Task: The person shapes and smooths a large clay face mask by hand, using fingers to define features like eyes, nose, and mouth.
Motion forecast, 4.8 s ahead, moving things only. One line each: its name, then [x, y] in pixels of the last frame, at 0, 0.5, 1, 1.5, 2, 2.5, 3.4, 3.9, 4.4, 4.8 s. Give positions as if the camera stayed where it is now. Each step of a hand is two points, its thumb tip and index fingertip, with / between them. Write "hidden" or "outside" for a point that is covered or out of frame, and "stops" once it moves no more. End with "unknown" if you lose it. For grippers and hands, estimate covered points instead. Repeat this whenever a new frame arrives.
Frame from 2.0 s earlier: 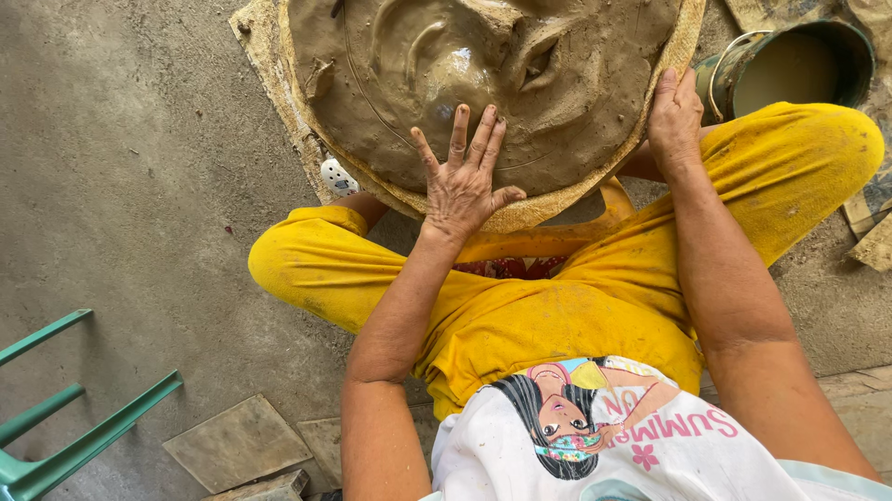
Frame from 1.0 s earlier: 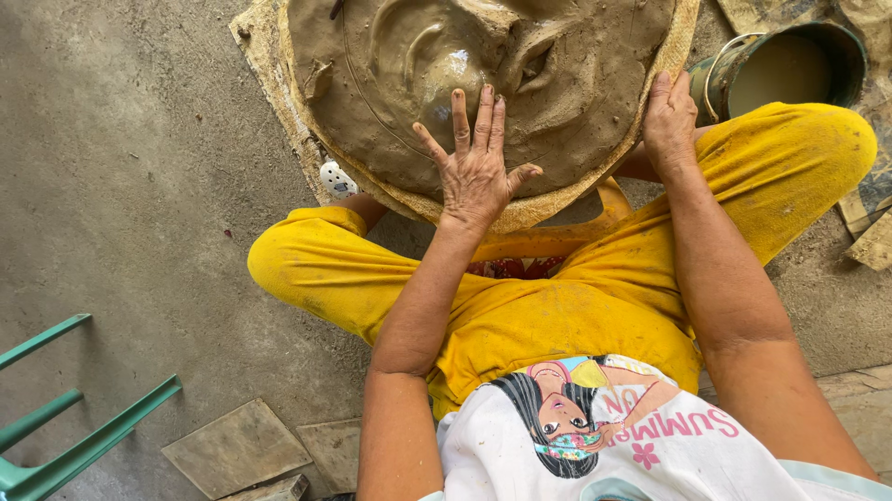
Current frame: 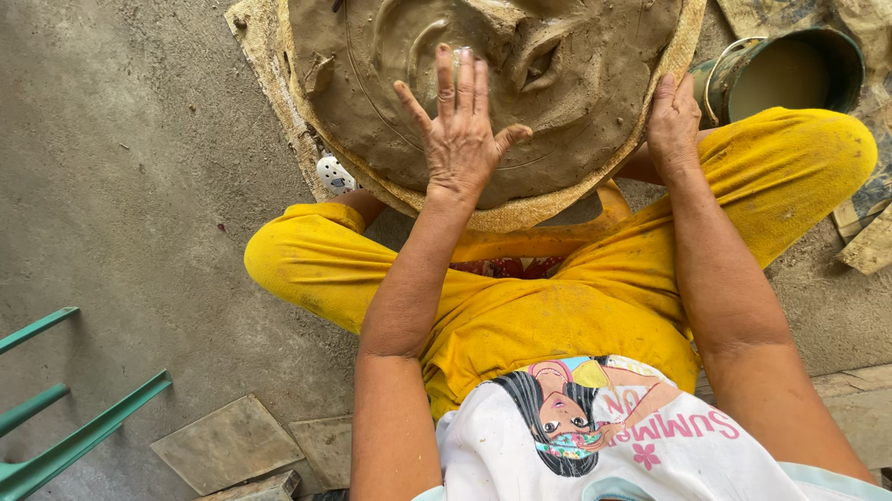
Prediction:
large clay face mask on a sack-covered round base: [491, 63] [496, 66] [496, 62] [497, 18] [504, 49] outside [512, 15] stops
left hand: [530, 130]/[480, 60] [482, 143]/[436, 80] [492, 147]/[453, 83] [506, 137]/[450, 79] [523, 167]/[484, 102] [498, 126]/[435, 69] [475, 89]/[427, 33] [485, 108]/[429, 58] [469, 85]/[419, 34] [482, 95]/[427, 45]
right hand: [671, 72]/[669, 81] [673, 73]/[672, 80] [670, 71]/[668, 80] [662, 79]/[655, 80] outside outside outside outside outside outside

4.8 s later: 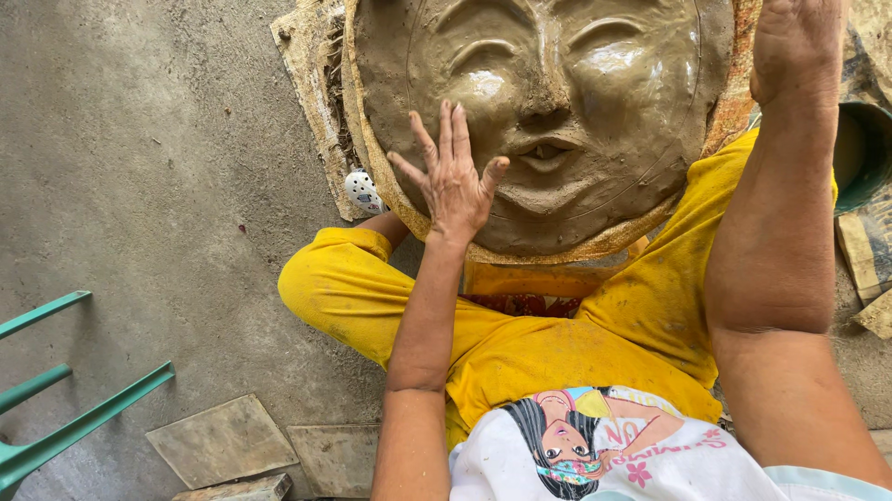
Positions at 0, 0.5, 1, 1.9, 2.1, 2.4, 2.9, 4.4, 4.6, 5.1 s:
left hand: [507, 163]/[457, 106] [514, 170]/[494, 126] [449, 120]/[444, 91] [503, 62]/[502, 25] [495, 46]/[489, 11] [506, 52]/[499, 11] [503, 49]/[494, 7] [511, 52]/[499, 9] [509, 54]/[498, 10] [508, 60]/[497, 14]
right hand: outside/[776, 5] [889, 24]/[869, 45] [775, 189]/[785, 172] [761, 74]/[755, 76] [558, 108]/[547, 105] [557, 111]/[552, 109] [554, 82]/[547, 75] [540, 103]/[549, 96] [545, 88]/[551, 83] [550, 78]/[546, 70]

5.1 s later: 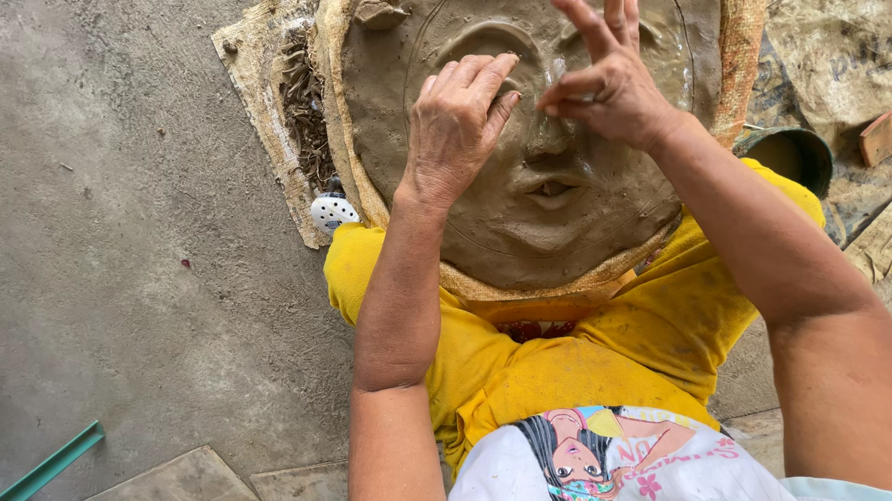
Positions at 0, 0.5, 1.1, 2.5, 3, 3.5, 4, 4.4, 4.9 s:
left hand: [519, 98]/[511, 56] [507, 96]/[496, 54] [469, 90]/[424, 31] [512, 189]/[521, 94] [510, 200]/[525, 105] [519, 205]/[531, 110] [518, 205]/[526, 107] [533, 178]/[521, 97] [544, 156]/[519, 85]
right hand: [547, 113]/[546, 106] [595, 124]/[572, 128] [527, 100]/[555, 91] [529, 150]/[532, 113] [547, 175]/[537, 139] [533, 192]/[534, 136] [533, 198]/[525, 137] [529, 175]/[526, 121] [534, 141]/[528, 91]

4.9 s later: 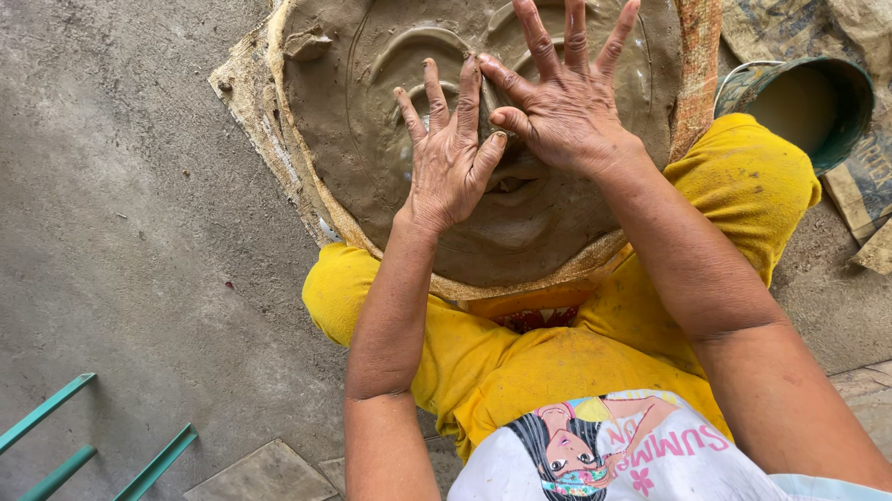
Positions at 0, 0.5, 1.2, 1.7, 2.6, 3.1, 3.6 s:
left hand: [505, 133]/[465, 61] [458, 110]/[422, 49] [479, 139]/[469, 67] [479, 144]/[473, 69] [485, 176]/[471, 119] [478, 174]/[462, 119] [495, 181]/[476, 124]
right hand: [485, 122]/[485, 62] [496, 102]/[499, 42] [520, 122]/[511, 72] [514, 140]/[501, 90] [523, 177]/[513, 117] [521, 177]/[525, 117] [505, 193]/[509, 122]

